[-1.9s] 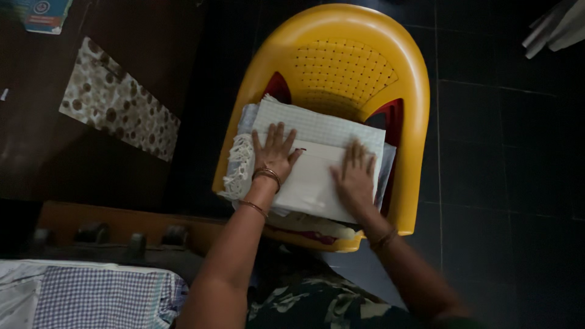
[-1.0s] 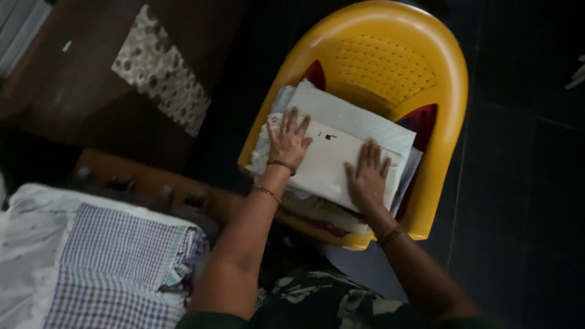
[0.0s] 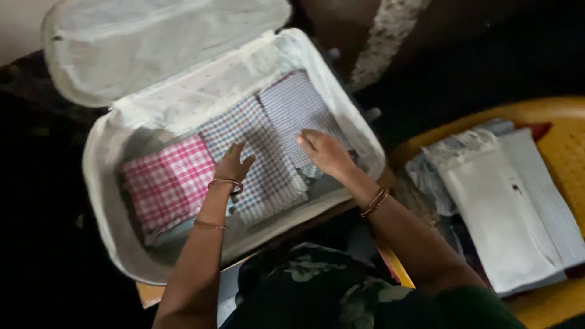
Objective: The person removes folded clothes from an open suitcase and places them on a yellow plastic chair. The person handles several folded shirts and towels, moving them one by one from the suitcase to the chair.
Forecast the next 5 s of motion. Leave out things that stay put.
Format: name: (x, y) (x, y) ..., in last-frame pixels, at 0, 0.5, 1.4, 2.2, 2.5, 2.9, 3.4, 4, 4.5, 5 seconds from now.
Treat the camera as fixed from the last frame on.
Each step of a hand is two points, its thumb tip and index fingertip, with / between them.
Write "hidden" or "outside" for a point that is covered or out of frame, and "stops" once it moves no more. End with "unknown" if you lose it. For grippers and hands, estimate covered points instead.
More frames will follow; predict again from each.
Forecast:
pink and white plaid folded cloth: (171, 186) (171, 186) (171, 186) (171, 176) (167, 176) (177, 157) (194, 140) (229, 157) (237, 165) (247, 163)
left hand: (253, 156)/(242, 142) (202, 156)/(196, 143) (198, 182)/(202, 164) (197, 182)/(201, 174) (199, 179)/(198, 172) (170, 169)/(146, 154) (116, 168)/(157, 158) (203, 182)/(198, 172) (231, 162)/(223, 139) (217, 155)/(193, 141)
right hand: (298, 138)/(300, 135) (244, 162)/(260, 168) (228, 196)/(229, 194) (216, 192)/(205, 171) (212, 196)/(203, 170) (204, 158)/(197, 148) (222, 110)/(217, 113) (248, 152)/(264, 129) (233, 168)/(229, 144) (266, 144)/(278, 122)

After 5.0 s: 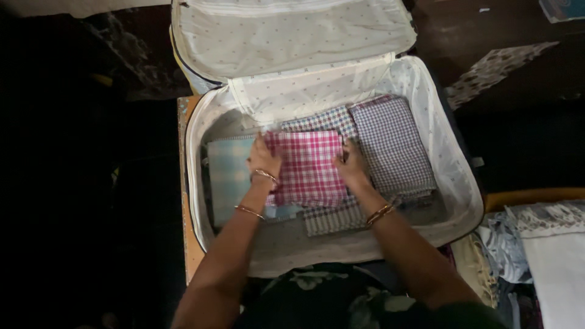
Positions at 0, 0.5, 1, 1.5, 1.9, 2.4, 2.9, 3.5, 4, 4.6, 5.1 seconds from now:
pink and white plaid folded cloth: (305, 168) (316, 160) (425, 157) outside outside (575, 291) (579, 267) stops
left hand: (280, 153)/(262, 133) (285, 148)/(290, 126) (408, 150)/(424, 111) (569, 234)/outside (580, 257)/outside (576, 256)/outside outside (524, 199)/(541, 184) (278, 153)/(273, 149) (242, 171)/(238, 146) (258, 162)/(247, 142)
right hand: (332, 157)/(348, 138) (342, 156)/(344, 134) (478, 183)/(498, 157) outside outside outside outside (534, 221)/(553, 202) (338, 185)/(332, 174) (302, 221)/(296, 207) (284, 217)/(269, 206)

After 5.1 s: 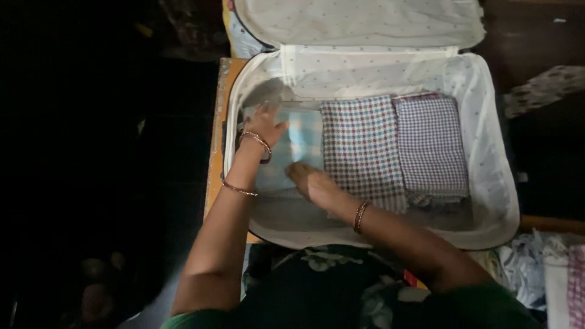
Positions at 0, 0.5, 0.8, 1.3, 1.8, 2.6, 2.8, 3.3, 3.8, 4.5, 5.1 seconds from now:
light blue and cream checked folded cloth: (283, 151) (289, 139) (296, 129) (340, 136) (331, 140) (358, 129) (409, 124) outside outside outside outside
left hand: (285, 126)/(277, 104) (268, 113)/(265, 104) (251, 94)/(265, 96) (308, 139)/(313, 122) (308, 139)/(292, 126) (324, 125)/(319, 93) (368, 117)/(369, 78) (555, 189)/outside outside outside outside
right hand: (301, 182)/(288, 169) (303, 161)/(294, 151) (321, 136)/(314, 124) (374, 110)/(366, 103) (371, 141)/(364, 143) (385, 140)/(397, 107) (434, 146)/(461, 108) outside outside outside outside

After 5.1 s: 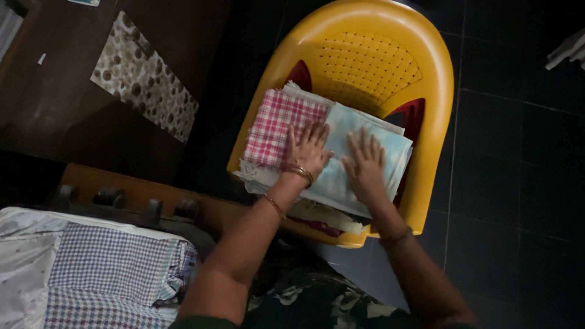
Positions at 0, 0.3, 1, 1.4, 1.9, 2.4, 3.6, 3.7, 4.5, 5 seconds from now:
light blue and cream checked folded cloth: (359, 162) (359, 162) (359, 162) (359, 162) (359, 162) (351, 173) (368, 177) (365, 181) (239, 263) (239, 263)
left hand: (332, 152)/(326, 124) (327, 150)/(322, 125) (273, 162)/(261, 134) (272, 170)/(275, 140) (265, 173)/(281, 142) (323, 163)/(311, 137) (341, 167)/(335, 133) (334, 167)/(331, 136) (296, 185)/(290, 159) (144, 273)/(135, 254)
right hand: (344, 159)/(349, 135) (328, 157)/(331, 134) (305, 177)/(316, 139) (319, 185)/(311, 154) (323, 193)/(313, 165) (375, 161)/(390, 138) (392, 169)/(418, 145) (375, 170)/(391, 144) (292, 168)/(298, 144) (59, 310)/(61, 298)

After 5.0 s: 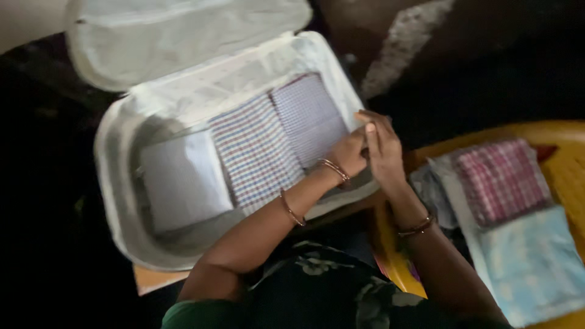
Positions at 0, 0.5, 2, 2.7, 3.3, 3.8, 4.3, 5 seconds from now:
white and blue thin-striped folded cloth: (186, 180) (186, 180) (200, 171) (215, 126) (238, 137) (230, 150) (229, 151) (247, 132)
left hand: (367, 153)/(374, 136) (245, 149)/(245, 141) (182, 160)/(159, 156) (184, 130)/(172, 127) (205, 131)/(227, 140) (228, 161)/(222, 160) (215, 157)/(201, 158) (215, 135)/(220, 130)
right hand: (369, 122)/(358, 115) (247, 147)/(248, 145) (208, 167)/(212, 160) (230, 130)/(227, 114) (228, 163)/(221, 146) (253, 131)/(257, 119) (254, 152)/(255, 150) (283, 120)/(275, 129)

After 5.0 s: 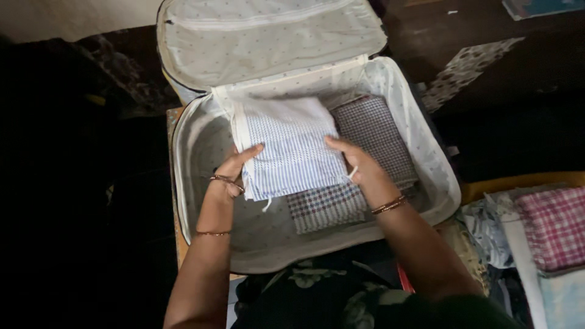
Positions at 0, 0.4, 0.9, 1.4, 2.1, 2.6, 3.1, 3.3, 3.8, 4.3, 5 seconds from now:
white and blue thin-striped folded cloth: (291, 147) (305, 137) (305, 161) (304, 159) (340, 147) (497, 175) outside outside outside outside outside
left hand: (261, 148)/(265, 142) (278, 154)/(278, 135) (289, 183)/(267, 176) (285, 174)/(279, 170) (316, 146)/(311, 128) (473, 169)/(479, 141) outside outside outside outside outside
right hand: (327, 138)/(317, 146) (338, 147)/(339, 132) (327, 166)/(337, 155) (322, 169)/(328, 161) (367, 163)/(363, 143) (522, 218)/(541, 188) outside outside outside outside outside

